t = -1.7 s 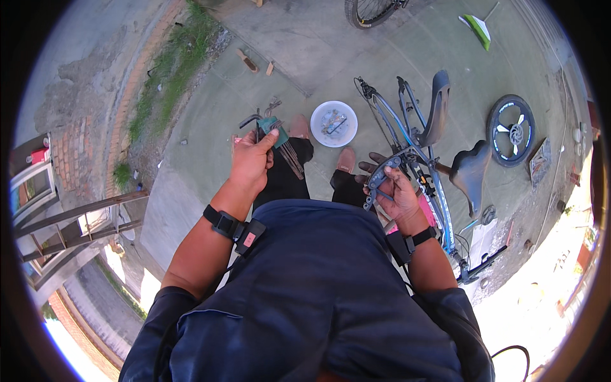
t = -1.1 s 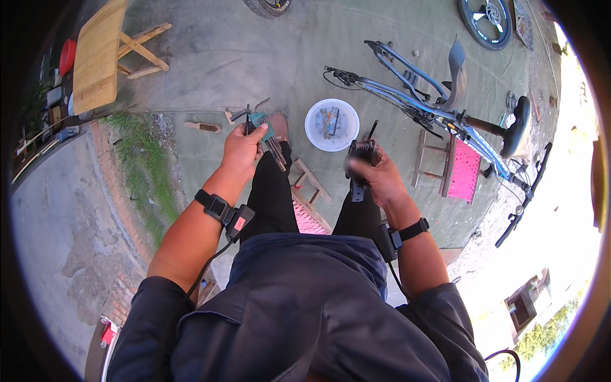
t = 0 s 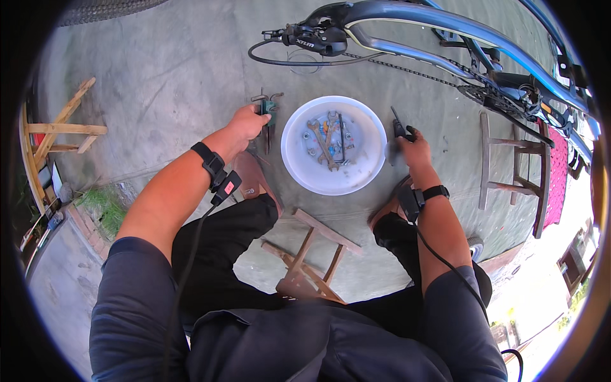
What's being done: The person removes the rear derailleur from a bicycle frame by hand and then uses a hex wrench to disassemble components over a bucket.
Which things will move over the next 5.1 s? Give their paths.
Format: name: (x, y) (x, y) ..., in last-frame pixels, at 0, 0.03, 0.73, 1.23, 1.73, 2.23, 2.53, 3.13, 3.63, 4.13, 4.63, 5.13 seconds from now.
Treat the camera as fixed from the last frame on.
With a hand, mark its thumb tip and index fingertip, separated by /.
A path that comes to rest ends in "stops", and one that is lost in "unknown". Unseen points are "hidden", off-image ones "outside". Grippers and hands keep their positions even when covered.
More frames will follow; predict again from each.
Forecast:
long steel hex wrench: (342, 138) (342, 138) (341, 132) (336, 145) (333, 197) (281, 207) (290, 126) (307, 90) (308, 84) stops
short black hex key: (262, 106) (261, 106) (255, 111) (249, 113) (255, 112) stops
left hand: (269, 115)/(268, 114) (266, 115)/(264, 113) (248, 118)/(248, 117) (252, 118)/(251, 114) (315, 233)/(320, 216) (296, 214)/(306, 212) (295, 142)/(301, 146) (308, 116)/(312, 117) (309, 108)/(313, 110) (312, 110)/(313, 106) (323, 111)/(315, 106) (313, 105)/(313, 105)
right hand: (404, 137)/(411, 130) (406, 135)/(413, 129) (341, 153)/(350, 149) (335, 161)/(341, 158) (324, 205)/(320, 195) (352, 237)/(348, 214) (374, 208)/(364, 182) (350, 215)/(348, 182) (349, 210)/(346, 176) (351, 201)/(348, 171) (331, 154)/(342, 133) (307, 126)/(324, 123)

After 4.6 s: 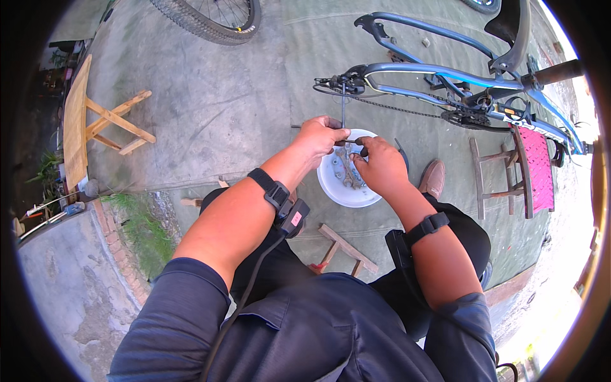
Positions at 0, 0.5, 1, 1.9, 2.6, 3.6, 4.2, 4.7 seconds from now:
left hand: (350, 130)/(344, 129) (343, 127)/(343, 128) (333, 129)/(335, 142) (341, 136)/(344, 142) (334, 134)/(350, 150) (321, 127)/(349, 139) (349, 140)/(343, 140) (347, 142)/(342, 143)
right hand: (355, 156)/(362, 144) (339, 141)/(350, 141) (339, 131)/(336, 128) (338, 123)/(331, 127) (335, 115)/(335, 117) stops

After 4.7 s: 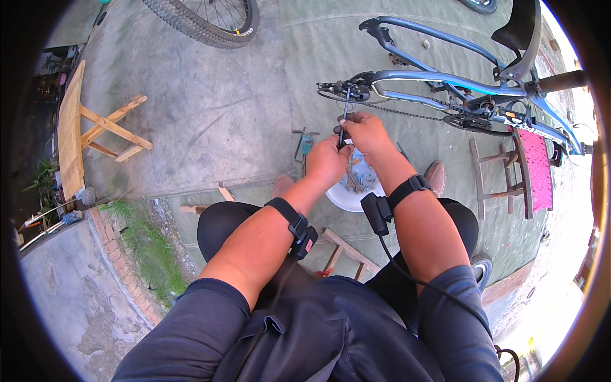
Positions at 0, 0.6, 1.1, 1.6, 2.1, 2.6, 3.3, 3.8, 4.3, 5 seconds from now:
left hand: (351, 148)/(346, 148) (348, 144)/(357, 152) (339, 139)/(357, 148) (341, 137)/(346, 143) (345, 137)/(343, 144) (355, 135)/(356, 138) (350, 126)/(347, 133) (348, 118)/(345, 127) (338, 116)/(345, 125) (347, 116)/(354, 126)
right hand: (342, 121)/(339, 121) (343, 120)/(338, 120) (346, 122)/(341, 123) (347, 123)/(342, 124) (349, 122)/(343, 124) (369, 76)/(368, 66) (369, 91)/(365, 91) (368, 87)/(367, 86) stops

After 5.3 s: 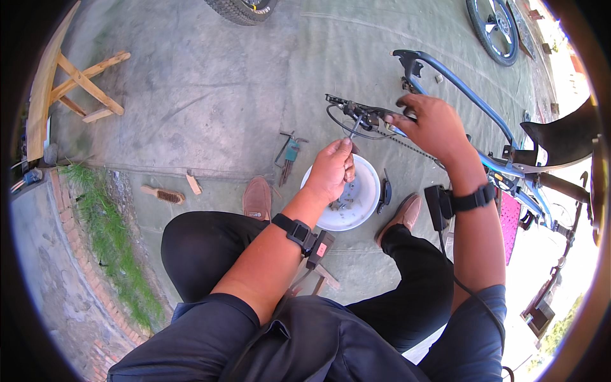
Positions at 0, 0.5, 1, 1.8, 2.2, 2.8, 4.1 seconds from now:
long steel hex wrench: (352, 134) (350, 133) (346, 141) (345, 142) (342, 142) (345, 140) (339, 159)
left hand: (349, 139)/(354, 153) (342, 138)/(351, 149) (341, 139)/(352, 144) (341, 144)/(351, 148) (330, 152)/(331, 146) (329, 154)/(339, 168) (326, 166)/(329, 170)
right hand: (394, 122)/(404, 109) (421, 137)/(434, 130) (420, 135)/(433, 132) stops

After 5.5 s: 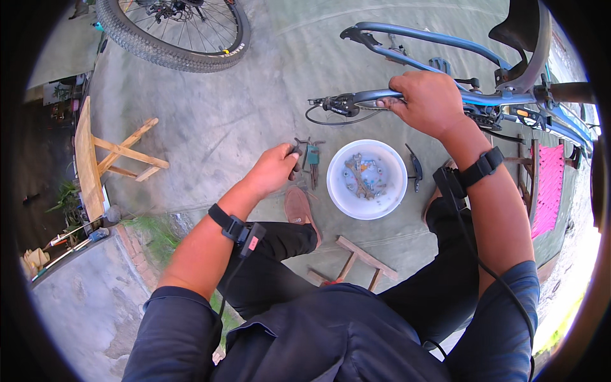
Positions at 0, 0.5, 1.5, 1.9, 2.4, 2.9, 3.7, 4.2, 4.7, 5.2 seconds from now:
long steel hex wrench: (294, 150) (322, 146) (325, 124) (320, 122) (318, 121) (309, 121) (308, 120) (370, 124) stops
left hand: (298, 151)/(302, 152) (315, 154)/(314, 151) (319, 128)/(319, 126) (314, 126)/(305, 126) (311, 124)/(302, 121) (292, 116)/(293, 116) (306, 115)/(305, 115) (390, 137)/(395, 129) (388, 136)/(386, 127) (375, 139)/(381, 127)

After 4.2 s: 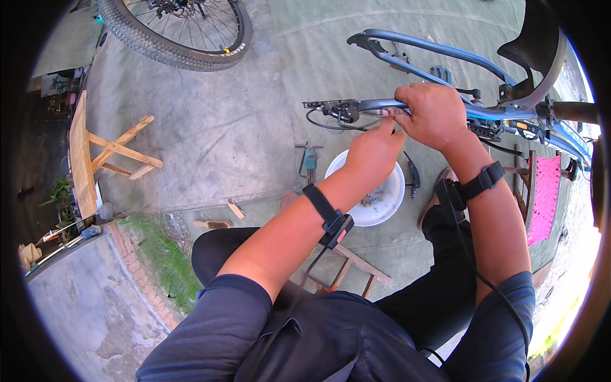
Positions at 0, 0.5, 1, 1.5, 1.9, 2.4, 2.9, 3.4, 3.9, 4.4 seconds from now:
long steel hex wrench: (370, 130) (371, 129) (373, 131) (373, 131) (371, 130) (372, 127) (372, 129) (367, 133) (347, 132) (362, 122)
left hand: (390, 144)/(396, 136) (387, 143)/(386, 134) (375, 146)/(380, 133) (370, 158)/(379, 138) (375, 152)/(381, 137) (354, 125)/(354, 124) (353, 125)/(354, 126) (344, 127)/(351, 127) (336, 126)/(343, 126) (339, 119)/(347, 118)

